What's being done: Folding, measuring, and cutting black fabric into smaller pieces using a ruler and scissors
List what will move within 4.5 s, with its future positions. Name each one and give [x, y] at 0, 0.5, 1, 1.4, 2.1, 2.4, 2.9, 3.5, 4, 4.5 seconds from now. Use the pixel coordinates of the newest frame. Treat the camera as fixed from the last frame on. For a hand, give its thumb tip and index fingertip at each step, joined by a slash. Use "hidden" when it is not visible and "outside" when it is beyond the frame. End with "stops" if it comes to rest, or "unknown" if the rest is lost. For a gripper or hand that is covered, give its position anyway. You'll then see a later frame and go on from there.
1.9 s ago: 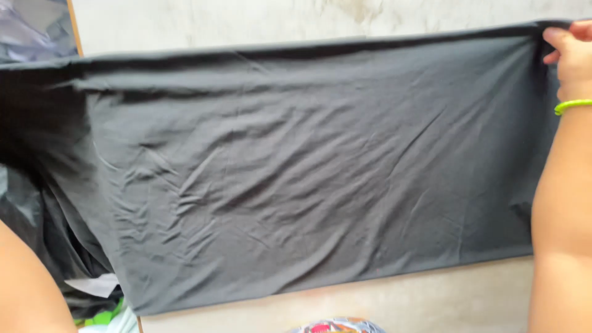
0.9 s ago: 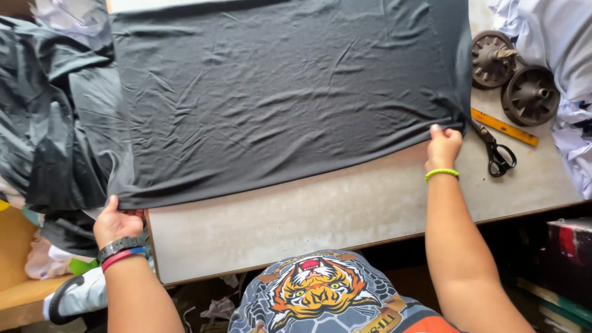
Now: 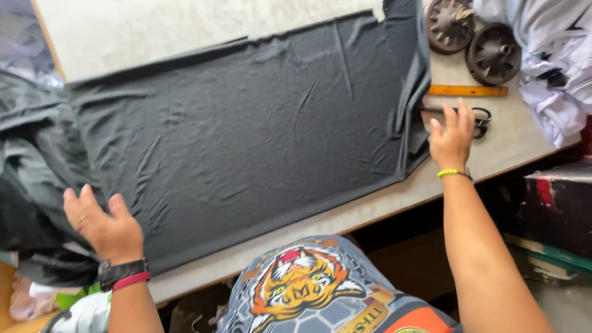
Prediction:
long black fabric: [250, 134] [250, 134] [250, 134] [250, 134] [260, 137] [249, 131] [248, 139] [252, 140] [250, 139] [237, 103]
black-handled tailor scissors: [474, 120] [484, 131] [506, 123] stops
orange ruler: [467, 91] [485, 111] [500, 103] stops
round iron weight with wrapped stem: [450, 24] [450, 24] [444, 22] [452, 4] [451, 8] stops
left hand: [113, 199]/[87, 191] [175, 158]/[149, 136] [171, 157]/[145, 136] [151, 143]/[131, 125] [69, 99]/[69, 93] [29, 104]/[27, 101] [16, 119]/[20, 114] [37, 110]/[37, 106] [74, 95]/[73, 102] [44, 97]/[19, 87]
right hand: [434, 122]/[442, 106] [468, 107]/[471, 96] [453, 32]/[463, 16] outside [364, 16]/[367, 8] [367, 12]/[366, 7] [368, 8]/[368, 4] [354, 11]/[354, 9] [299, 39]/[304, 18] [320, 30]/[327, 9]

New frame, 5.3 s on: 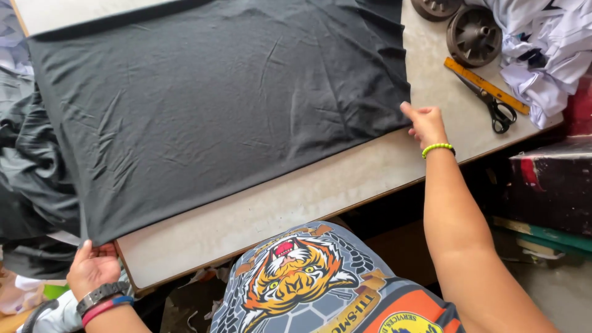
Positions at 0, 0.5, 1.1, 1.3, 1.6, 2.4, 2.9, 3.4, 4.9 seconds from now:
long black fabric: [231, 97] [235, 111] [240, 109] [242, 111] [250, 109] [258, 152] [248, 130] [239, 114] [247, 115]
left hand: [92, 240]/[78, 242] [92, 253]/[85, 246] [146, 212]/[113, 201] [101, 246]/[85, 252] [113, 241]/[104, 237] [100, 302]/[106, 291] outside/[1, 208] outside [12, 142]/[19, 141]
right hand: [403, 106]/[418, 111] [393, 128]/[404, 130] [366, 127]/[386, 108] [415, 128]/[436, 132] [399, 132]/[404, 137] [427, 173]/[423, 162] [432, 65]/[430, 62] [396, 33]/[396, 28] [378, 18]/[380, 16]

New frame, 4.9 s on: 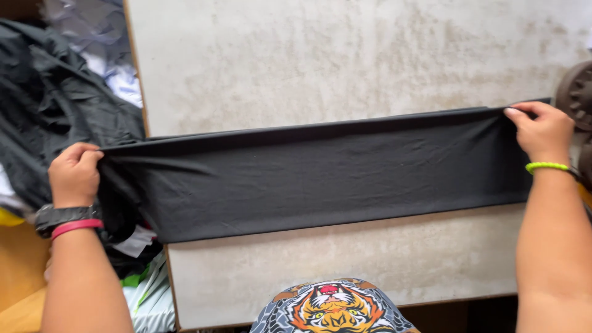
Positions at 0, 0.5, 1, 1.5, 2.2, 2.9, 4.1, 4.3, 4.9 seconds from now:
long black fabric: [328, 176] [332, 173] [338, 166] [332, 167] [340, 204] [344, 203] [365, 216] [366, 214] [372, 219]
left hand: [95, 152]/[101, 151] [132, 152]/[119, 136] [146, 224]/[168, 233] [150, 221]/[135, 222] [247, 210]/[251, 203] [337, 159]/[341, 155] [441, 202]/[445, 195] [440, 214]/[444, 208] [457, 174]/[469, 161]
right hand: [510, 109]/[513, 106] [502, 123]/[522, 109] [519, 196]/[520, 209] [501, 189]/[513, 195] [504, 206]/[506, 210] [507, 148]/[513, 147] [522, 199]/[516, 197] [520, 218]/[515, 216] [559, 172]/[566, 165]

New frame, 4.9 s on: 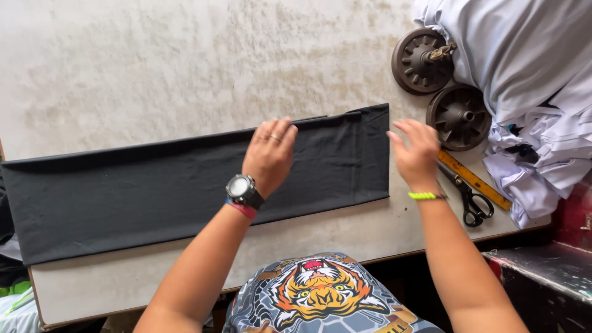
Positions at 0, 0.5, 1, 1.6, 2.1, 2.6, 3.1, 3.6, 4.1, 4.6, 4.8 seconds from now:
black-handled tailor scissors: [466, 193] [461, 190] [421, 236] [342, 243] [338, 240] [339, 240] [336, 229] [333, 212] [330, 195] [326, 178] [327, 180]
left hand: [290, 141]/[294, 127] [327, 158]/[316, 126] [302, 195]/[289, 165] [310, 203]/[297, 165] stops
right hand: [393, 133]/[395, 125] [475, 218]/[475, 200] [412, 266]/[414, 266] [339, 281]/[344, 281] [334, 275]/[339, 278] [336, 273]/[341, 279] [334, 259]/[338, 264] [331, 243]/[334, 249] [328, 227]/[333, 234] [323, 209]/[327, 214] [325, 210]/[328, 216]

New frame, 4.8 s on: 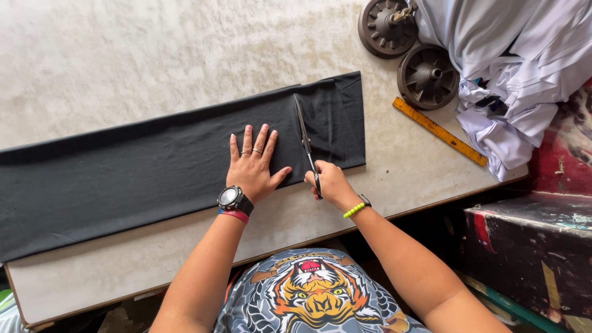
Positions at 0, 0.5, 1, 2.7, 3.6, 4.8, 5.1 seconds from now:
black-handled tailor scissors: [307, 148] [304, 135] [347, 139] [392, 146] [385, 143] [297, 246] [285, 239]
orange ruler: [440, 131] [440, 131] [440, 131] hidden [240, 184] [247, 180] [249, 178]
left hand: [291, 170]/[276, 133] [291, 170]/[275, 133] [306, 167]/[297, 132] [271, 259]/[269, 253] [250, 185]/[250, 168] [239, 188]/[240, 178] [240, 186]/[241, 176]
right hand: [307, 177]/[311, 183] [303, 163]/[307, 170] [339, 169]/[342, 171] [406, 133]/[396, 133] [387, 181]/[398, 168] [293, 283]/[299, 286] [278, 277]/[283, 279]

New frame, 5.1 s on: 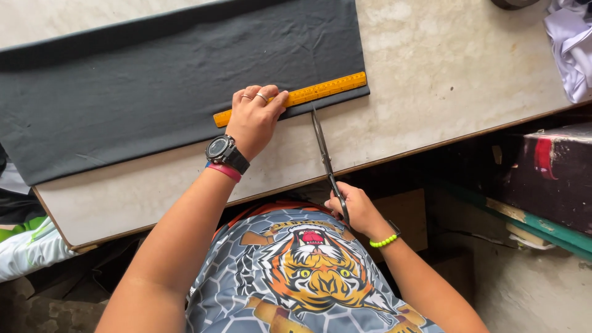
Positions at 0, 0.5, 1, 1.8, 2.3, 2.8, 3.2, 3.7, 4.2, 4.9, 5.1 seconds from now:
black-handled tailor scissors: [329, 168] [322, 164] [315, 151] [312, 137] [309, 126] [305, 110] [301, 92] [295, 71] [294, 61] [330, 42] [366, 23]
orange ruler: [290, 99] [289, 98] [195, 60] [195, 66] [193, 67] [192, 68] [192, 67] [193, 68] [192, 68] [191, 75] [187, 68]
small folded black fabric strip: hidden hidden hidden hidden hidden hidden hidden hidden hidden [354, 25] [367, 19]
left hand: [285, 106]/[287, 94] [284, 104]/[284, 92] [220, 90]/[196, 75] [224, 93]/[196, 74] [222, 93]/[195, 74] [222, 93]/[195, 74] [222, 93]/[195, 74] [221, 93]/[194, 74] [221, 93]/[194, 74] [197, 98]/[175, 81] [180, 97]/[171, 87]
right hand: [327, 206]/[331, 207] [321, 200]/[326, 203] [314, 186]/[320, 190] [309, 173]/[317, 181] [308, 162]/[315, 171] [304, 147]/[310, 156] [299, 128]/[305, 137] [295, 110]/[298, 118] [293, 100]/[297, 110] [327, 77]/[330, 88] [361, 72]/[369, 82]

